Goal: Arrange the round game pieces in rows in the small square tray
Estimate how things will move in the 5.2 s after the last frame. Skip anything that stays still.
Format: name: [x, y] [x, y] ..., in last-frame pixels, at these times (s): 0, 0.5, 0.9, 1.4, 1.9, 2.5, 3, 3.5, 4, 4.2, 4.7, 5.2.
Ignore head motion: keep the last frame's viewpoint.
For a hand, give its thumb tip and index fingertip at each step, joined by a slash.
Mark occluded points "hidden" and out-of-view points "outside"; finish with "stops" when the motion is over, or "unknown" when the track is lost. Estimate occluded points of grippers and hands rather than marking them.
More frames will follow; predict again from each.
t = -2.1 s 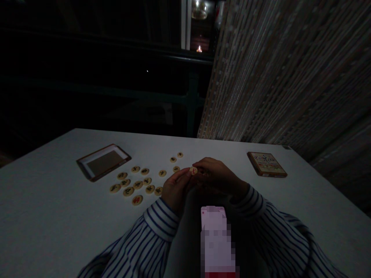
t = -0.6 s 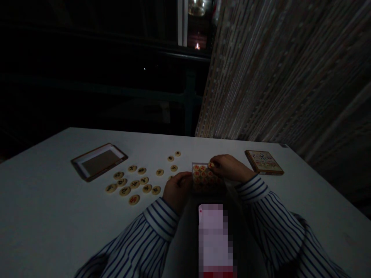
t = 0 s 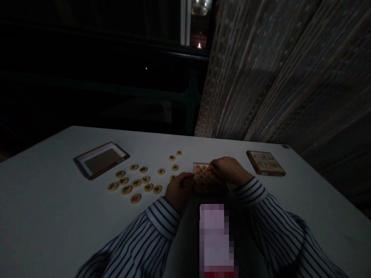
left hand: [195, 180]/[196, 177] [196, 181]/[196, 178] [196, 181]/[196, 179] [195, 181]/[196, 179] [195, 181]/[196, 180] [195, 181]/[196, 180] [194, 181]/[195, 180] [195, 181]/[196, 180] [194, 185]/[195, 182] [194, 188]/[195, 183] [195, 193]/[198, 185] [197, 193]/[200, 188]
right hand: [212, 168]/[214, 168] [212, 167]/[215, 168] [213, 168]/[215, 169] [215, 169]/[215, 170] [213, 169]/[215, 169] [214, 170]/[214, 170] [214, 169]/[213, 169] [214, 169]/[213, 168] [223, 168]/[218, 164] [227, 181]/[223, 171] [226, 194]/[224, 175] [227, 194]/[223, 176]

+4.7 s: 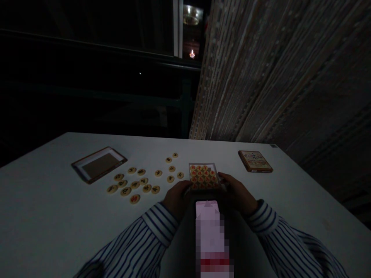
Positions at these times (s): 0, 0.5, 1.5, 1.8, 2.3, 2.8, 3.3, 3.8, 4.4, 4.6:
round wooden piece with red character: [134, 198] [134, 198] [134, 198] [134, 198] [134, 198] [134, 198] [134, 198] [135, 203] [135, 197] [141, 194]
left hand: [191, 191]/[194, 184] [192, 191]/[196, 186] [188, 190]/[191, 186] [182, 196]/[183, 196] [134, 218]/[135, 215] [131, 210]/[130, 204] [133, 207]/[132, 203] [133, 206]/[135, 202] [134, 203]/[135, 193] [139, 201]/[140, 190]
right hand: [220, 191]/[217, 174] [220, 191]/[216, 174] [223, 183]/[221, 175] [225, 181]/[222, 180] [215, 182]/[212, 179] [161, 197]/[159, 194] [140, 201]/[140, 201] [141, 201]/[139, 202] [145, 195]/[133, 198] [150, 192]/[136, 192]

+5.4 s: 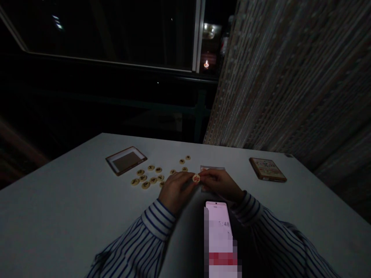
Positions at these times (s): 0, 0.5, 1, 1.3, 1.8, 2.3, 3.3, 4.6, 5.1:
round wooden piece with red character: [196, 178] [215, 177] [220, 176] [217, 179] stops
left hand: [196, 183]/[197, 176] [217, 181]/[217, 174] [220, 180]/[222, 178] [217, 181]/[219, 180] [215, 179]/[214, 176] [218, 180]/[217, 176] [215, 180]/[214, 177] [218, 181]/[216, 179] [214, 178]/[213, 176]
right hand: [200, 178]/[196, 178] [219, 178]/[217, 176] [224, 181]/[221, 178] [222, 184]/[218, 180] [222, 184]/[218, 180] [223, 184]/[219, 178] [222, 184]/[219, 179] [222, 186]/[218, 180] [217, 185]/[214, 176]

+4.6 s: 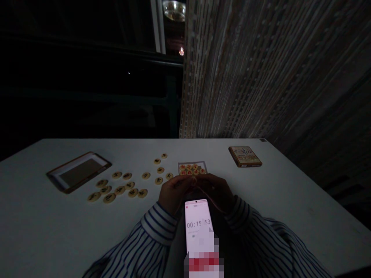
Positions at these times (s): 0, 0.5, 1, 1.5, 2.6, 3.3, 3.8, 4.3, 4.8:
round wooden piece with red character: [194, 179] [192, 178] [190, 171] [202, 161] [203, 164] stops
left hand: [194, 180]/[193, 178] [190, 177]/[190, 175] [183, 174]/[184, 173] [181, 176]/[181, 175] stops
right hand: [200, 185]/[195, 179] [193, 185]/[190, 175] [192, 176]/[188, 168] [203, 163]/[202, 158] [203, 168]/[201, 164] stops

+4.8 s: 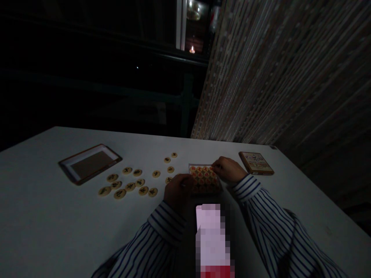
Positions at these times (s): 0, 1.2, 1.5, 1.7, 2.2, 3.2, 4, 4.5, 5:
left hand: [192, 178]/[192, 179] [190, 178]/[192, 178] [190, 178]/[192, 178] [190, 177]/[192, 179] [191, 178]/[192, 179] [191, 182]/[192, 179] [191, 195]/[193, 184] [189, 193]/[192, 184] [188, 191]/[190, 181]
right hand: [215, 169]/[213, 167] [209, 169]/[206, 167] [208, 169]/[206, 168] [208, 170]/[206, 168] [214, 167]/[211, 167] [223, 179]/[220, 170] [221, 194]/[214, 179] [219, 193]/[212, 179] [219, 193]/[216, 178]

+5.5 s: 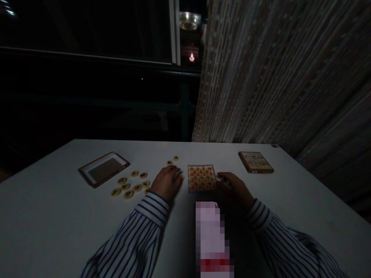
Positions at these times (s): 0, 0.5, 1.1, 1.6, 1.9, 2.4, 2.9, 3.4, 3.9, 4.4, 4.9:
round wooden piece with black character: [181, 176] [181, 178] [181, 177] [181, 172] [183, 172] [189, 175] [199, 170] [203, 175] [206, 177] [208, 177] hidden
left hand: [181, 178]/[181, 171] [181, 181]/[182, 175] [182, 180]/[182, 176] [182, 176]/[182, 169] [184, 176]/[184, 169] [192, 177]/[189, 172] [205, 173]/[199, 169] [209, 177]/[204, 172] [208, 177]/[207, 174] [208, 177]/[210, 175] [209, 179]/[211, 180]
right hand: [220, 183]/[218, 175] [203, 175]/[201, 169] [203, 176]/[200, 171] [204, 176]/[202, 170] [210, 178]/[207, 171] [215, 180]/[212, 175] [218, 180]/[215, 176] [219, 180]/[215, 176] [217, 183]/[213, 179] [214, 186]/[210, 178] [213, 188]/[210, 179]

